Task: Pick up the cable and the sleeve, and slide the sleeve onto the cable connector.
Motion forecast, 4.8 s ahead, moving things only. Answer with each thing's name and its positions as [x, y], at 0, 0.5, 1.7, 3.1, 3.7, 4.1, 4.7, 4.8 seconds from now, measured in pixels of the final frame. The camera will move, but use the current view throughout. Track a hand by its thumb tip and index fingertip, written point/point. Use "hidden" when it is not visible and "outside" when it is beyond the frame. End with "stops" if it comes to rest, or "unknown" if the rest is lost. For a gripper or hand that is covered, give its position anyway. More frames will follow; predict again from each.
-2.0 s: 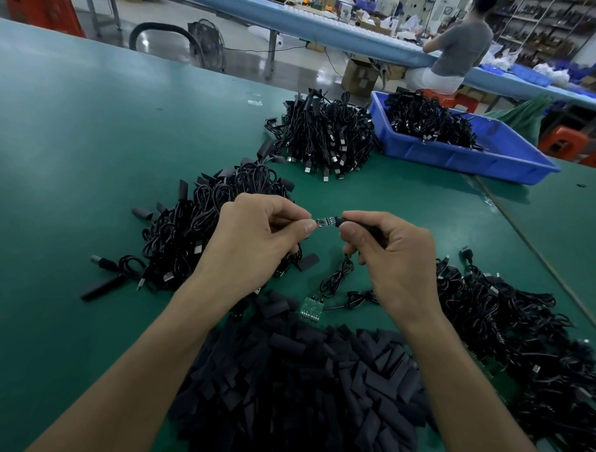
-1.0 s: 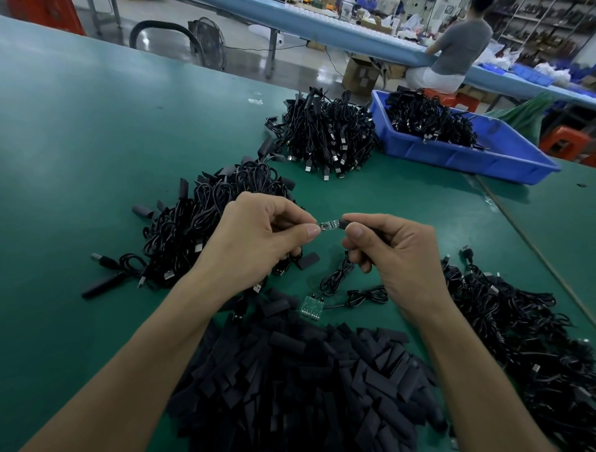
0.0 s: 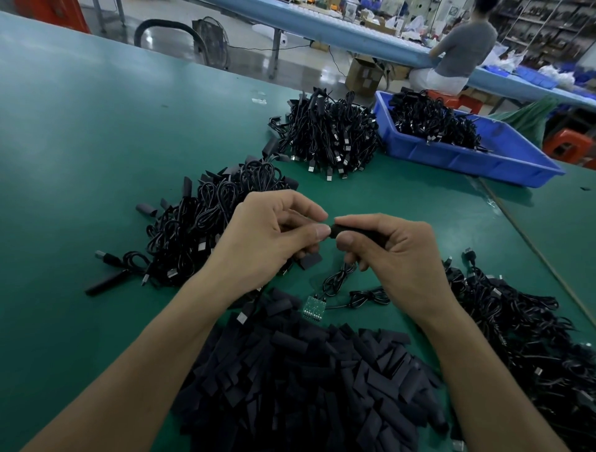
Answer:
black USB cable with circuit board: [296, 253] [304, 240] [307, 248] [307, 244] [204, 176] hidden hidden hidden
flat black sleeve: [356, 234] [358, 239] [349, 206] [354, 211] [211, 134] [208, 184] stops
black USB cable with circuit board: [337, 279] [337, 279] [337, 279] [337, 279] [340, 284] [331, 277] [337, 292] [338, 293]
black USB cable with circuit board: [363, 298] [363, 298] [363, 298] [363, 298] [380, 290] [348, 287] [357, 294] [358, 294]
left hand: [325, 229]/[322, 220] [328, 234]/[327, 246] [332, 226]/[335, 240] [336, 231]/[340, 237] [233, 170]/[211, 148] [298, 208]/[301, 200] [346, 261]/[338, 262] [346, 258]/[340, 262]
right hand: [341, 238]/[336, 219] [341, 242]/[335, 222] [338, 216]/[361, 180] [346, 211]/[350, 206] [307, 328]/[299, 295] [329, 264]/[337, 260] [350, 259]/[341, 261] [350, 257]/[341, 261]

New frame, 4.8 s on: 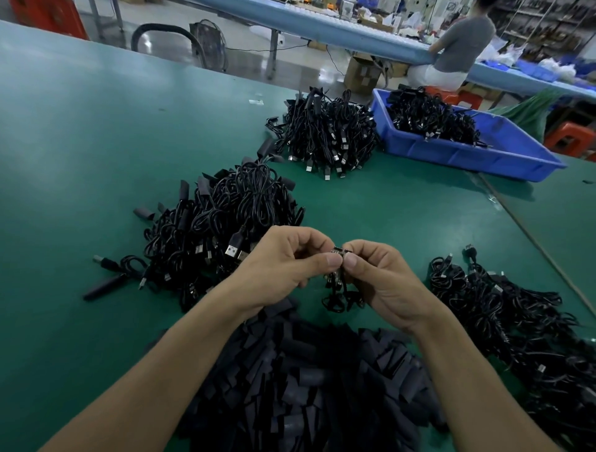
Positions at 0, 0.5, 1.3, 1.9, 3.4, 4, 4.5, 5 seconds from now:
black USB cable with circuit board: [333, 293] [283, 201] [299, 220] [303, 235] [304, 244] [303, 244] [301, 249] [299, 250]
flat black sleeve: hidden hidden [357, 336] [352, 292] [366, 240] [367, 241] [355, 249] [354, 249]
black USB cable with circuit board: [353, 294] [370, 254] [330, 275] stops
left hand: [342, 258]/[336, 262] [289, 162]/[295, 180] [301, 216]/[317, 211] [312, 233]/[319, 227] [324, 238]/[330, 243] [323, 239]/[330, 244] [330, 247]/[325, 242] [325, 246]/[327, 257]
right hand: [344, 256]/[337, 261] [402, 215]/[406, 220] [358, 351]/[350, 333] [347, 273]/[339, 268] [355, 236]/[356, 231] [350, 241]/[356, 227] [344, 255]/[338, 240] [349, 251]/[346, 240]

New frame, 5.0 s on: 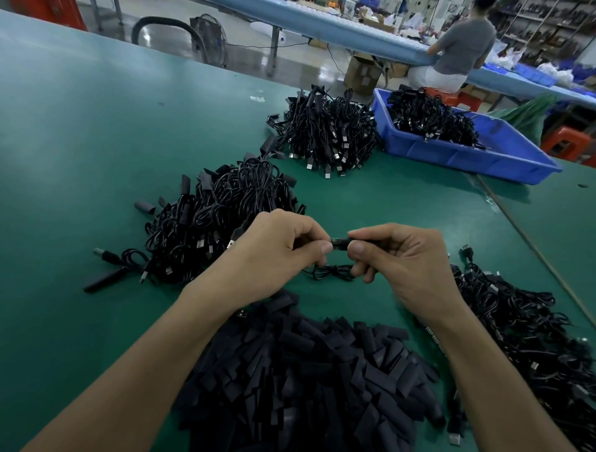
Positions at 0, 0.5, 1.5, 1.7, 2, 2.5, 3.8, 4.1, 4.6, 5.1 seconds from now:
black USB cable with circuit board: [302, 246] [304, 247] [301, 251] [301, 250] [298, 262] [298, 251] hidden hidden hidden hidden
flat black sleeve: [358, 245] [360, 246] [355, 249] [351, 234] [351, 222] [343, 206] [223, 176] stops
black USB cable with circuit board: [331, 272] [331, 272] [331, 272] [331, 272] [331, 272] [331, 272] [310, 253] [302, 216] [299, 223] [301, 230]
flat black sleeve: hidden hidden hidden hidden hidden hidden hidden [361, 332] [357, 318] [317, 301]
left hand: [327, 242]/[329, 253] [334, 245]/[332, 253] [328, 250]/[325, 260] [329, 244]/[329, 255] [331, 238]/[334, 248] [328, 223]/[329, 229] [318, 199]/[313, 217] [310, 194]/[327, 197] [315, 214]/[310, 217] [310, 210]/[306, 228]
right hand: [351, 247]/[349, 237] [353, 244]/[350, 238] [341, 248]/[336, 234] [355, 232]/[368, 206] [348, 230]/[367, 202] [342, 221]/[366, 185] [314, 238]/[313, 224] [358, 348]/[360, 318] [347, 300]/[339, 297] [316, 296]/[311, 289]

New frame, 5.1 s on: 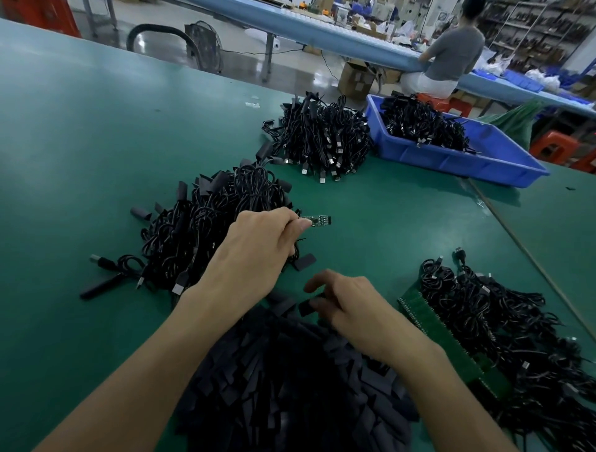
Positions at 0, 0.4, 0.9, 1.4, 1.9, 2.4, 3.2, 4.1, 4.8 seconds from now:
black USB cable with circuit board: [296, 235] [298, 238] [302, 241] [303, 242] [301, 243] stops
flat black sleeve: [313, 305] [326, 286] [368, 239] [363, 239] [361, 237] [351, 244] [352, 248] [348, 243] [343, 218]
left hand: [305, 215]/[301, 233] [308, 220]/[307, 243] [314, 223]/[309, 255] [316, 225]/[310, 255] [318, 223]/[308, 257] [320, 237]/[316, 263] [323, 242]/[322, 256] [321, 249]/[327, 260] [322, 235]/[330, 244]
right hand: [311, 300]/[307, 293] [310, 292]/[306, 278] [356, 238]/[360, 228] [352, 239]/[355, 224] [346, 242]/[351, 222] [340, 252]/[335, 232] [343, 252]/[341, 237] [340, 248]/[347, 215] [331, 228]/[357, 192]

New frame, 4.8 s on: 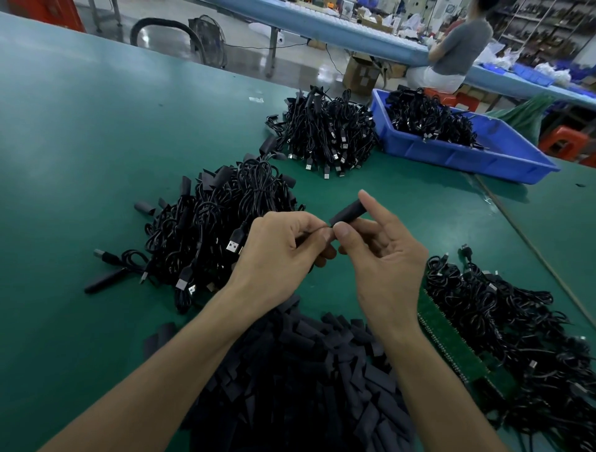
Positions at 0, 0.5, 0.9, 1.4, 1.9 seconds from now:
black USB cable with circuit board: [303, 242] [305, 243] [305, 241] [274, 188] [214, 199]
flat black sleeve: [348, 213] [357, 219] [359, 220] [330, 142] hidden
left hand: [327, 230]/[334, 240] [330, 234]/[339, 241] [332, 234]/[338, 239] [295, 179]/[282, 169] [194, 200]/[196, 173]
right hand: [336, 223]/[363, 187] [352, 216]/[367, 198] [353, 218]/[360, 207] [393, 216]/[389, 198] [341, 281]/[336, 272]

